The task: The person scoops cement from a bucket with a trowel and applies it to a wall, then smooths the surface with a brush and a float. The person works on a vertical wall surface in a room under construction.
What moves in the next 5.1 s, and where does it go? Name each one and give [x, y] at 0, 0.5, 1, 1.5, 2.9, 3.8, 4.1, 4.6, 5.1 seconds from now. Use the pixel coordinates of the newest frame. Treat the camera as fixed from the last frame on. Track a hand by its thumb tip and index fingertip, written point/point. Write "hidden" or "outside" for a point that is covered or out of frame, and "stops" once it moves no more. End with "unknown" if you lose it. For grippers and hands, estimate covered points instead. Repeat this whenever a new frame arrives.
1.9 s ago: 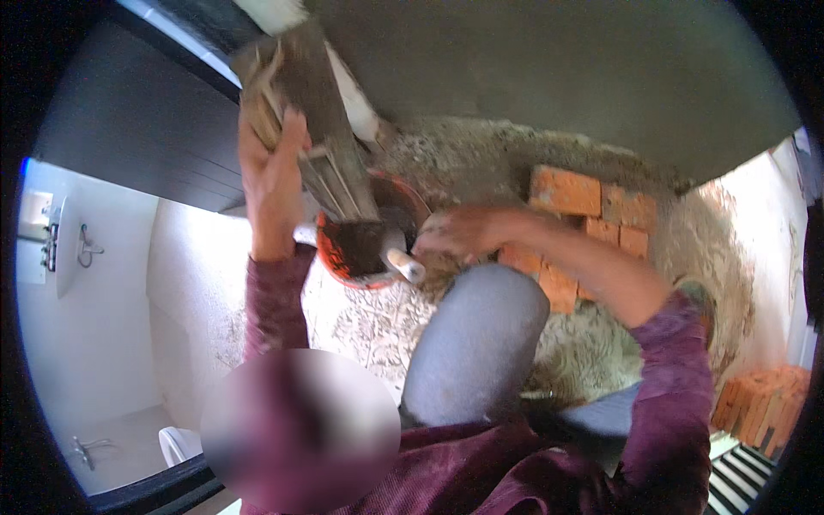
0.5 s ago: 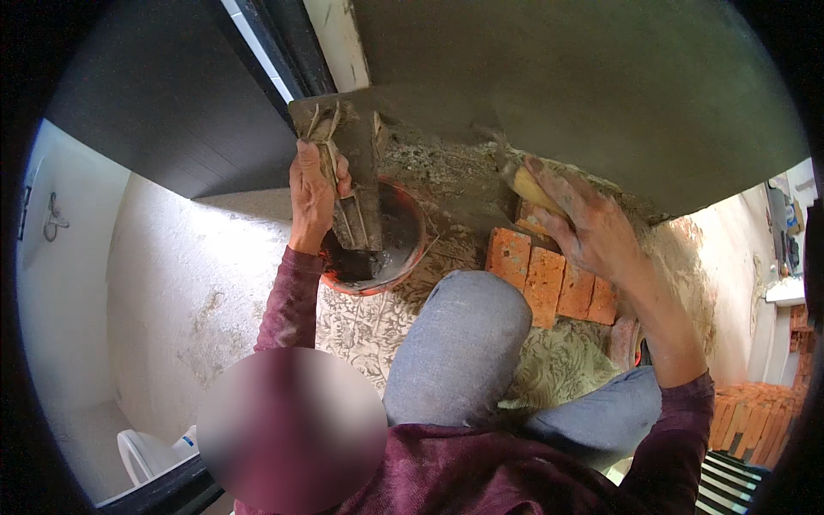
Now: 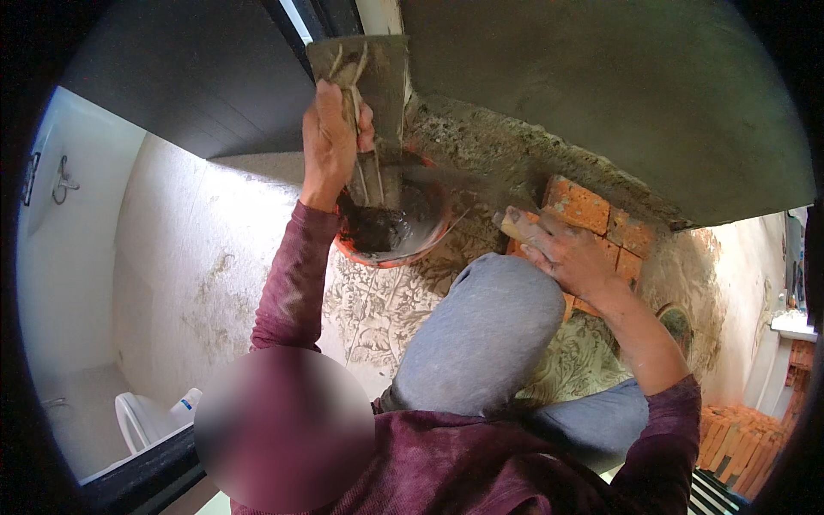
large flat steel finishing trowel: [369, 116] [363, 117] [380, 242] [376, 260] [290, 197] [454, 74] [723, 194] [699, 294] [691, 297]
pointed trowel with wooden handle: [479, 196] [495, 203] [522, 184] [495, 214] [456, 199] [472, 225] hidden hidden hidden
wide paintbrush with red-tipped handle: hidden hidden hidden hidden hidden [656, 359] [645, 358] [702, 376] [685, 358]
left hand: [316, 81]/[355, 107] [324, 93]/[339, 95] [359, 220]/[355, 217] [358, 242]/[354, 234] [206, 225]/[221, 175] [432, 72]/[411, 27] [740, 133]/[733, 136] [720, 260]/[716, 273] [710, 263]/[709, 271]
right hand: [533, 250]/[512, 213] [552, 261]/[539, 219] [593, 249]/[581, 207] [592, 260]/[558, 225] [487, 229]/[476, 211] [625, 261]/[625, 239] [645, 349]/[645, 343] [701, 359]/[691, 364] [681, 341]/[670, 351]

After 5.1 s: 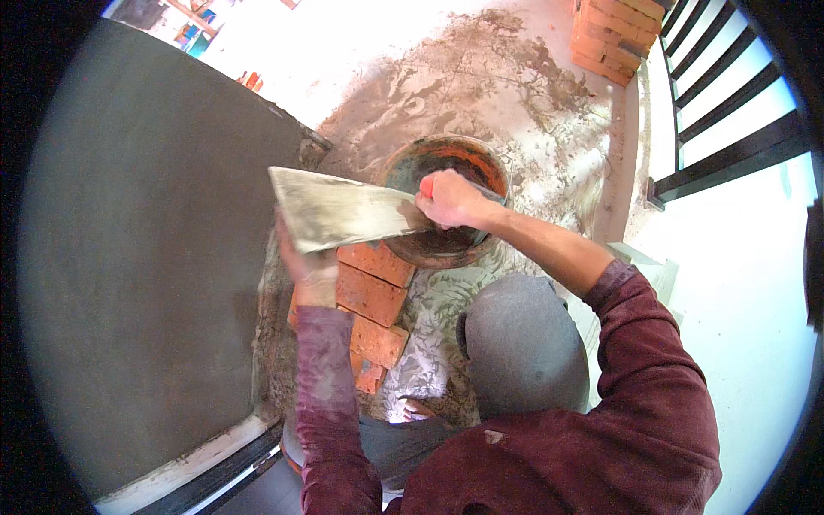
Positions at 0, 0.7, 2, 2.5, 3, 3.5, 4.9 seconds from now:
large flat steel finishing trowel: [341, 210] [329, 212] [321, 203] [318, 203] [317, 199] [303, 213] [400, 198]
wide paintbrush with red-tipped handle: [430, 196] [419, 180] [431, 200] [414, 215] [436, 219] [433, 222] [436, 170]
left hand: [281, 212]/[302, 188] [264, 217]/[285, 191] [268, 196]/[278, 200] [255, 202]/[274, 202] [238, 206]/[261, 202] [232, 221]/[252, 217] [426, 294]/[407, 274]
right hand: [416, 189]/[433, 204] [410, 167]/[425, 188] [443, 196]/[439, 194] [442, 229]/[435, 223] [446, 229]/[444, 224] [441, 219]/[441, 219] [409, 190]/[424, 201]

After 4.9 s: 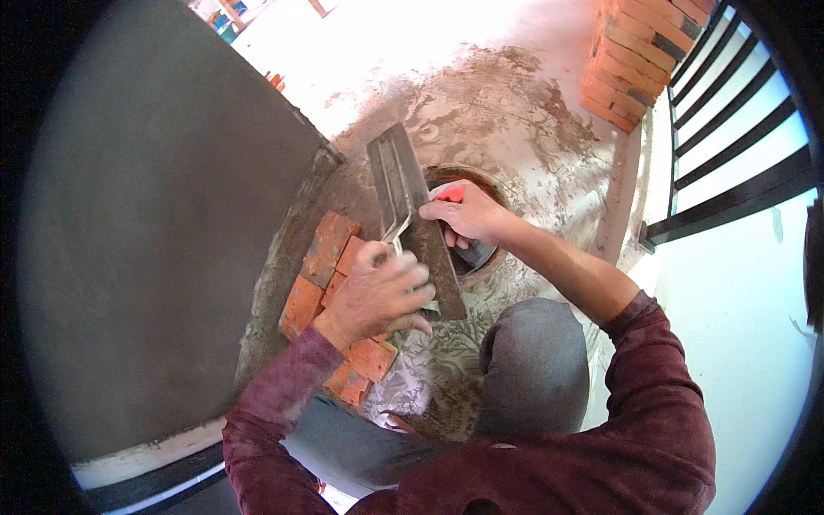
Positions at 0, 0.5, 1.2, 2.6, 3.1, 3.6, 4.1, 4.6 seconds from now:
large flat steel finishing trowel: [415, 219] [335, 213] [329, 222] [356, 303] [374, 232] [282, 197] [82, 97] hidden
wide paintbrush with red-tipped handle: [451, 197] [415, 215] [428, 222] [399, 187] [378, 191] [395, 270] [395, 270] hidden
left hand: [427, 310]/[413, 289] [349, 257]/[342, 247] [367, 258]/[361, 238] [347, 270]/[339, 245] [376, 261]/[372, 235] [304, 225]/[307, 227] [56, 200]/[108, 196] [186, 498]/[202, 485]
right hand: [423, 212]/[435, 224] [418, 202]/[427, 225] [431, 205]/[448, 227] [410, 178]/[412, 183] [423, 170]/[419, 192] [419, 240]/[411, 205] [87, 136]/[102, 88] unknown

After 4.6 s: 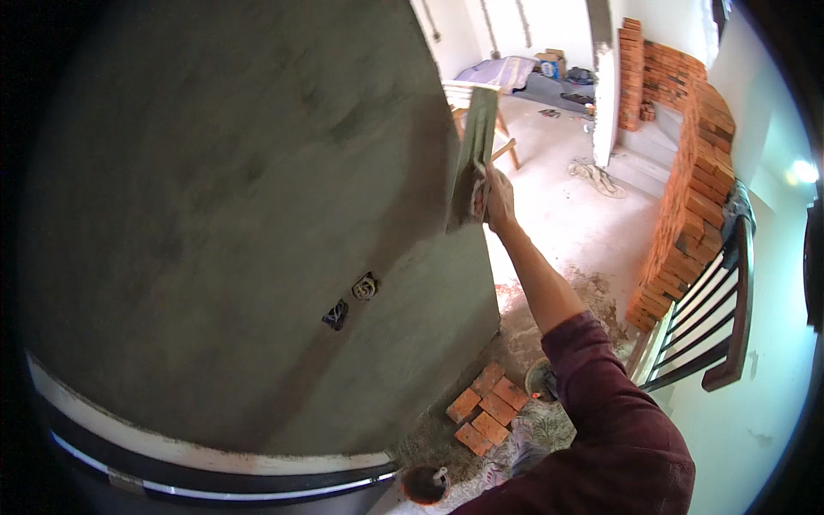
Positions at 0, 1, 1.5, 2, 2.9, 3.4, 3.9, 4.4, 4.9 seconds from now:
large flat steel finishing trowel: [472, 157] [283, 216] [210, 245] [145, 364] [196, 393] [294, 456] [244, 432] [331, 451] [423, 454]
left hand: [435, 471]/[434, 469] outside [386, 506]/[393, 504] outside outside outside outside outside outside
right hand: [489, 165]/[481, 178] [291, 273]/[297, 283] [226, 308]/[242, 327] [163, 419]/[172, 409] [198, 431]/[203, 419] [311, 470]/[308, 461] [262, 456]/[266, 442] [345, 464]/[348, 456] [444, 474]/[449, 457]

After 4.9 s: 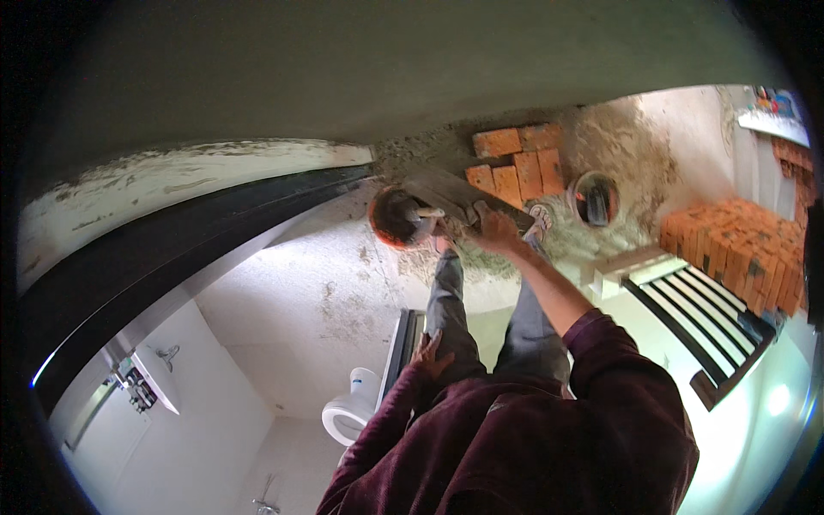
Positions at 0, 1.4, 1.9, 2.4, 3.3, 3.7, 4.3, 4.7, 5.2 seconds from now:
large flat steel finishing trowel: [466, 200] [612, 192] stops
wide paintbrush with red-tipped handle: hidden [577, 196] [586, 196] [578, 190] [578, 201] [576, 220] [608, 203] [608, 204] hidden
black rectangular float: [596, 205] [597, 195] [607, 201] [602, 220] [615, 226] [609, 209] [631, 258] [643, 267] [745, 250]
left hand: [454, 358]/[437, 331] [572, 208]/[577, 204] [586, 197]/[577, 197] [577, 195]/[567, 196] [564, 204]/[551, 203] [575, 222]/[573, 227] [586, 214]/[589, 204] [594, 214]/[596, 207] unknown
right hand: [465, 237]/[478, 213] [591, 211]/[593, 203] [606, 213]/[607, 209] [603, 223]/[600, 223] [610, 240]/[603, 233] [604, 219]/[593, 210] [625, 271]/[623, 266] [632, 279]/[632, 273] [725, 249]/[725, 236]

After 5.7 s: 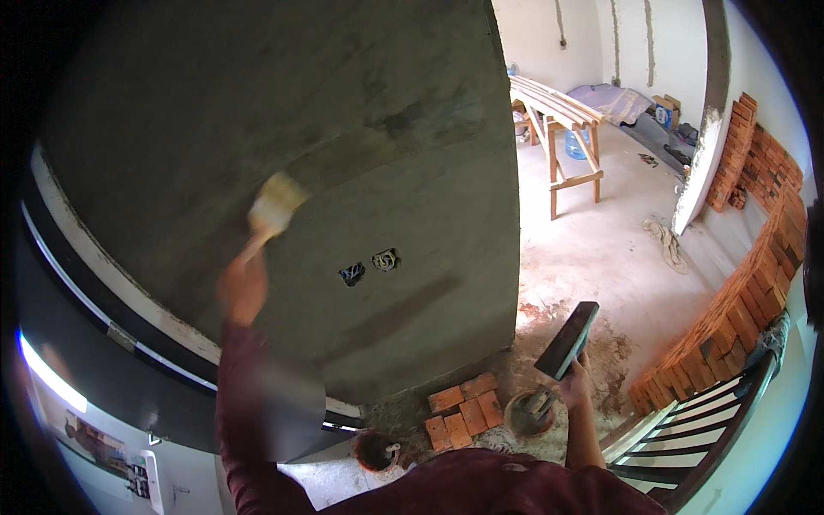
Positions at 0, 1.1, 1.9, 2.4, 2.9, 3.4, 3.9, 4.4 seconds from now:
wide paintbrush with red-tipped handle: [272, 212] [178, 302] [211, 233] [416, 180] [173, 319] [181, 332] [216, 278] [226, 265]
black rectangular float: [568, 340] [371, 166] [296, 290] [469, 300] [446, 181] [484, 174] [451, 199] [368, 217]
left hand: [257, 250]/[260, 232] [168, 343]/[163, 323] [188, 283]/[190, 260] [392, 208]/[404, 187] [167, 358]/[159, 342] [171, 369]/[168, 353] [194, 318]/[193, 294] [205, 302]/[205, 278]
right hand: [574, 353]/[575, 340] [366, 185]/[378, 173] [302, 300]/[311, 284] [475, 301]/[484, 299] [438, 184]/[452, 188] [486, 167]/[502, 167] [451, 193]/[480, 181] [360, 234]/[364, 207]

